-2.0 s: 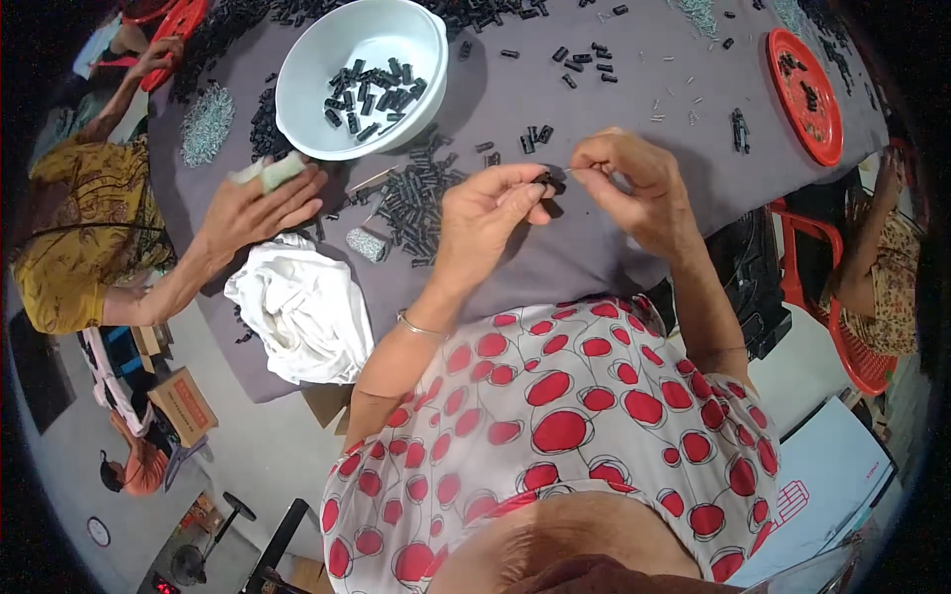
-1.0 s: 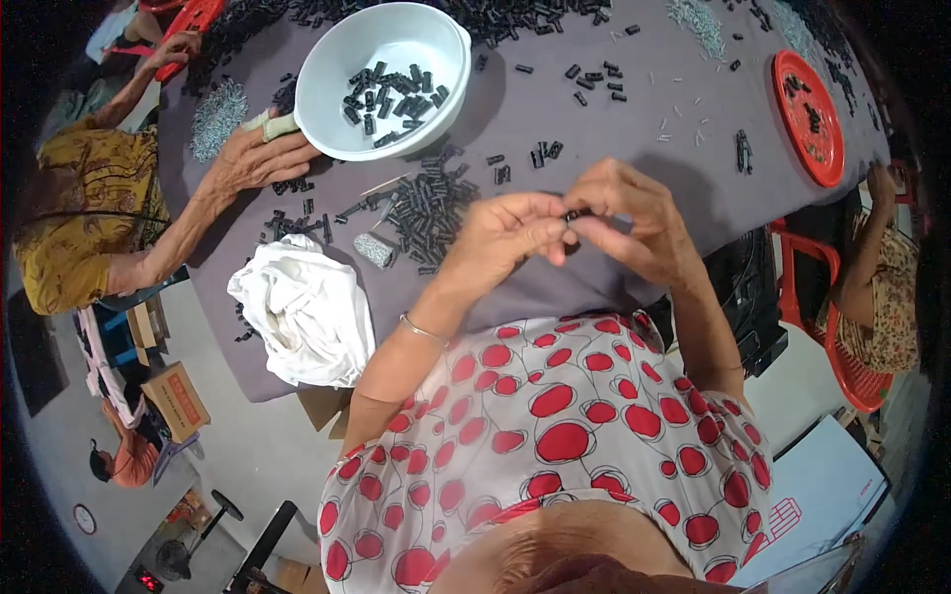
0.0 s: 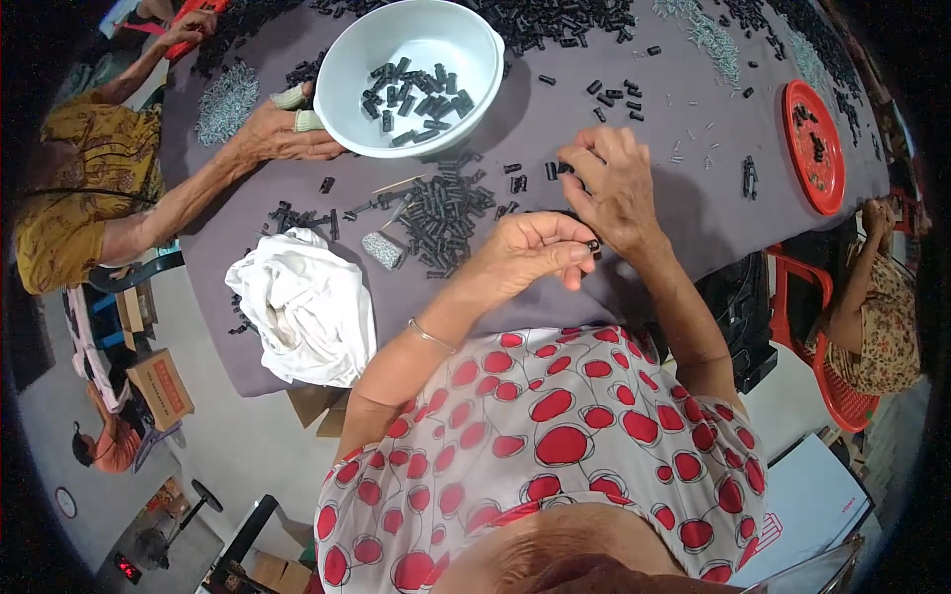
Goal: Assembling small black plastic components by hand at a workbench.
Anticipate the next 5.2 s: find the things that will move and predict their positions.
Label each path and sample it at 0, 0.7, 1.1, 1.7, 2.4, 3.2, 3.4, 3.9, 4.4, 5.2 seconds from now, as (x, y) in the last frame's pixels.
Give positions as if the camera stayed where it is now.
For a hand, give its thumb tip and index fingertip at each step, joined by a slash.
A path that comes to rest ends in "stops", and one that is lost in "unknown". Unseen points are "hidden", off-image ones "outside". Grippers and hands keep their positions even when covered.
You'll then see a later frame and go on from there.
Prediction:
small black plastic clip piece: (593, 247) (568, 203) (564, 204) (561, 204) (558, 199) (561, 216) (562, 217) (561, 213) (561, 216) (562, 229)
small black plastic clip piece: (563, 166) (581, 195) (575, 200) (571, 207) (564, 196) (567, 212) (568, 212) (567, 217) (565, 222) (567, 226)
left hand: (578, 250)/(591, 244) (555, 212)/(564, 206) (555, 215)/(560, 202) (555, 213)/(560, 200) (548, 205)/(557, 201) (540, 208)/(564, 209) (547, 208)/(565, 210) (546, 210)/(556, 211) (553, 216)/(559, 220) (536, 204)/(546, 211)
right hand: (568, 182)/(563, 161) (594, 198)/(587, 184) (588, 204)/(590, 193) (581, 205)/(586, 196) (568, 217)/(576, 197) (563, 222)/(575, 194) (562, 221)/(575, 195) (552, 231)/(564, 199) (556, 237)/(568, 217) (561, 230)/(580, 228)

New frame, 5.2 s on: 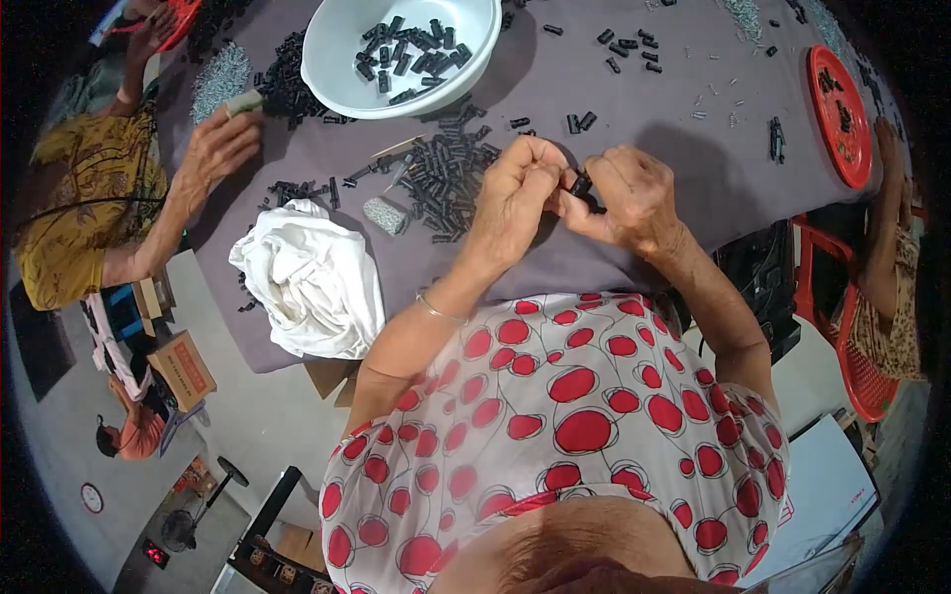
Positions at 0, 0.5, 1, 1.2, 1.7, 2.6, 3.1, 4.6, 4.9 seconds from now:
small black plastic clip piece: (578, 187) (577, 190) (581, 186) (576, 191) (585, 185) (584, 187) (601, 184) hidden hidden
small black plastic clip piece: (582, 184) (581, 187) (586, 184) (580, 190) (590, 184) (589, 185) (603, 181) hidden hidden
small black plastic clip piece: (587, 120) (587, 120) (587, 120) (587, 120) (587, 120) (587, 120) (587, 120) (597, 124) (578, 143)
left hand: (548, 161)/(560, 168) (549, 167)/(560, 170) (560, 174)/(568, 187) (561, 179)/(568, 186) (558, 180)/(577, 185) (572, 179)/(577, 191) (586, 181)/(595, 189) (579, 189)/(578, 174) (566, 169)/(559, 155)
right hand: (576, 188)/(597, 186) (576, 190)/(594, 188) (575, 187)/(598, 182) (576, 193)/(593, 186) (566, 193)/(602, 188) (581, 192)/(586, 171) (614, 177)/(604, 171) (603, 136)/(594, 119) (591, 158)/(590, 136)

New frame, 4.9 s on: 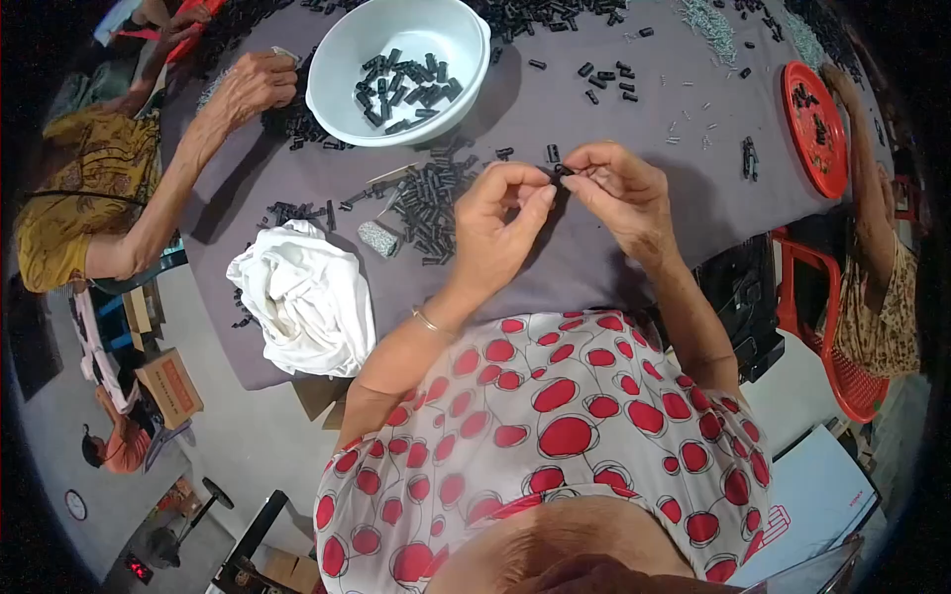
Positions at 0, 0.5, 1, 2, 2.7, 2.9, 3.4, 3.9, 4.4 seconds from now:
small black plastic clip piece: (560, 172) (538, 193) (548, 203) (567, 196) (579, 209) (590, 228) (607, 274) (606, 255) (554, 183)
small black plastic clip piece: (505, 151) (505, 151) (505, 151) (505, 151) (505, 151) (505, 151) (502, 152) (520, 144) (575, 162)
thin metal pin: (672, 141) (672, 141) (673, 143) (589, 200) hidden hidden hidden hidden hidden
left hand: (548, 196)/(541, 183) (529, 192)/(526, 177) (552, 210)/(550, 194) (554, 206)/(558, 185) (560, 214)/(572, 201) (572, 231)/(586, 221) (588, 281)/(599, 274) (588, 264)/(599, 259) (539, 187)/(550, 181)
right hand: (571, 185)/(571, 165) (558, 202)/(558, 180) (678, 155)/(682, 149) (592, 209)/(596, 195) (595, 219)/(589, 196) (601, 243)/(601, 218) (541, 160)/(518, 150) (533, 153)/(511, 140) (587, 161)/(578, 151)

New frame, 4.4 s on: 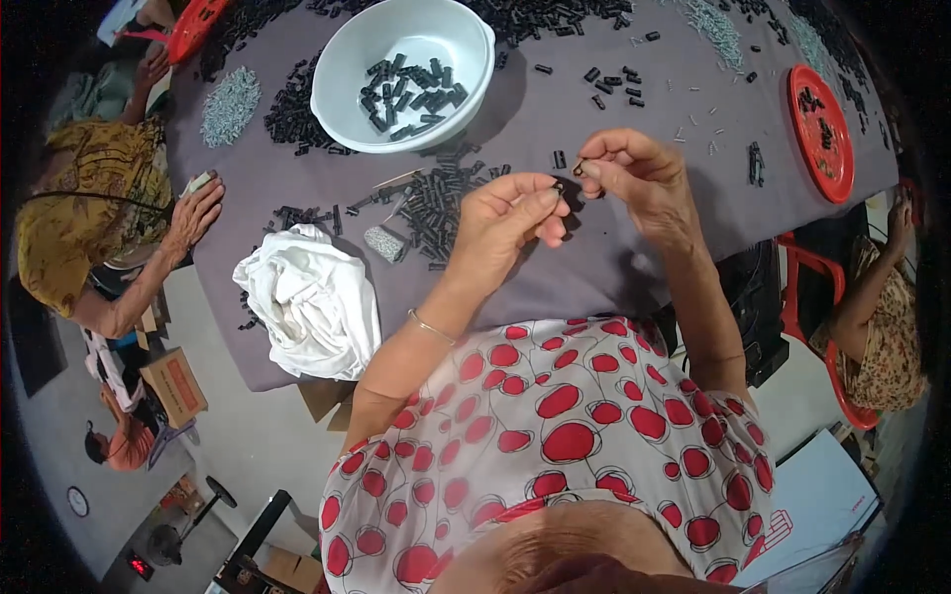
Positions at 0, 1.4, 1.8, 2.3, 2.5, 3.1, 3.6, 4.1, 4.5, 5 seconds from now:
small black plastic clip piece: (580, 168) (572, 194) (570, 196) (563, 192) (560, 185) (560, 180) (556, 185) (564, 187) stops
right hand: (592, 167)/(583, 156) (589, 196)/(585, 182) (586, 197)/(584, 183) (579, 192)/(573, 180) (575, 189)/(572, 178) (571, 197)/(568, 174) (574, 188)/(573, 175) (582, 183)/(583, 173) (580, 181)/(580, 173) (574, 186)/(579, 177)

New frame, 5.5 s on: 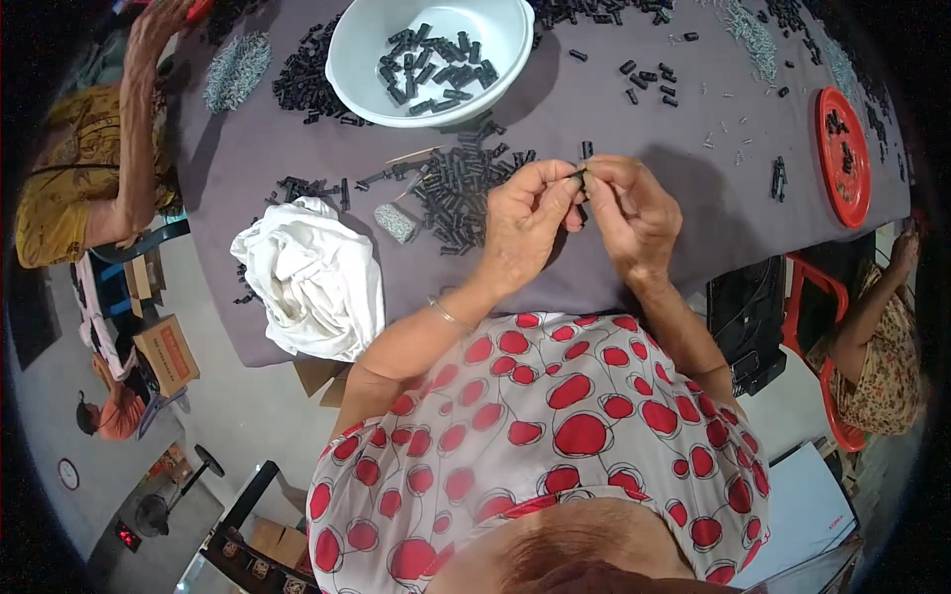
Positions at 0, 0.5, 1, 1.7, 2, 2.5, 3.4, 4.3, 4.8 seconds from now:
small black plastic clip piece: (576, 177) (584, 182) (580, 189) (584, 188) (582, 191) (580, 205) (580, 204) (582, 206) (589, 210)
small black plastic clip piece: (581, 178) (589, 179) (587, 185) (589, 190) (586, 196) (586, 202) (585, 205) (588, 203) (594, 215)
left hand: (571, 183)/(578, 180) (571, 186)/(582, 182) (563, 183)/(581, 180) (568, 188)/(579, 188) (572, 193)/(580, 192) (558, 185)/(576, 191) (554, 187)/(573, 193) (560, 192)/(581, 202) (578, 192)/(582, 206)
right hand: (591, 184)/(594, 172) (584, 204)/(595, 168) (586, 200)/(601, 168) (574, 209)/(590, 171) (572, 216)/(586, 184) (581, 207)/(597, 206) (576, 208)/(595, 210) (581, 205)/(599, 207) (579, 206)/(593, 197)

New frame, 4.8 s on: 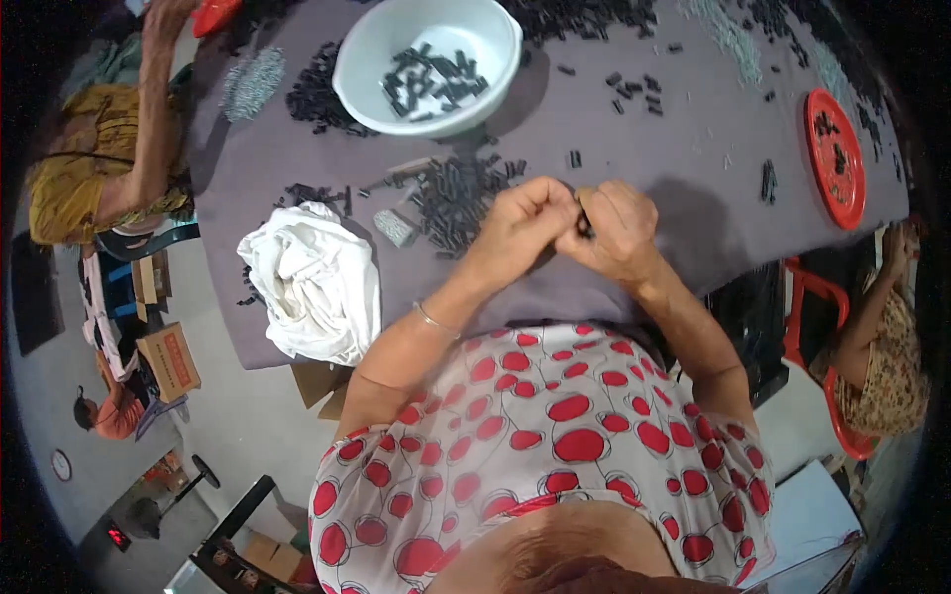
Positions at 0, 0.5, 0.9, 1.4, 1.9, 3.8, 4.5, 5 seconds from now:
small black plastic clip piece: (581, 220) (589, 204) (485, 48) hidden hidden hidden hidden hidden
small black plastic clip piece: (585, 224) (592, 204) (493, 49) hidden hidden hidden hidden hidden
left hand: (570, 202)/(574, 216) (572, 195)/(586, 215) (606, 249)/(599, 242) (612, 311)/(606, 285) (610, 307)/(604, 284) (668, 334)/(686, 314) (707, 333)/(727, 266) (652, 405)/(707, 340)
right hand: (572, 216)/(584, 207) (595, 209)/(586, 193) (508, 65)/(504, 41) (535, 171)/(524, 165) (598, 139)/(593, 132) (713, 58)/(704, 58) (733, 53)/(724, 58) (520, 363)/(513, 352)

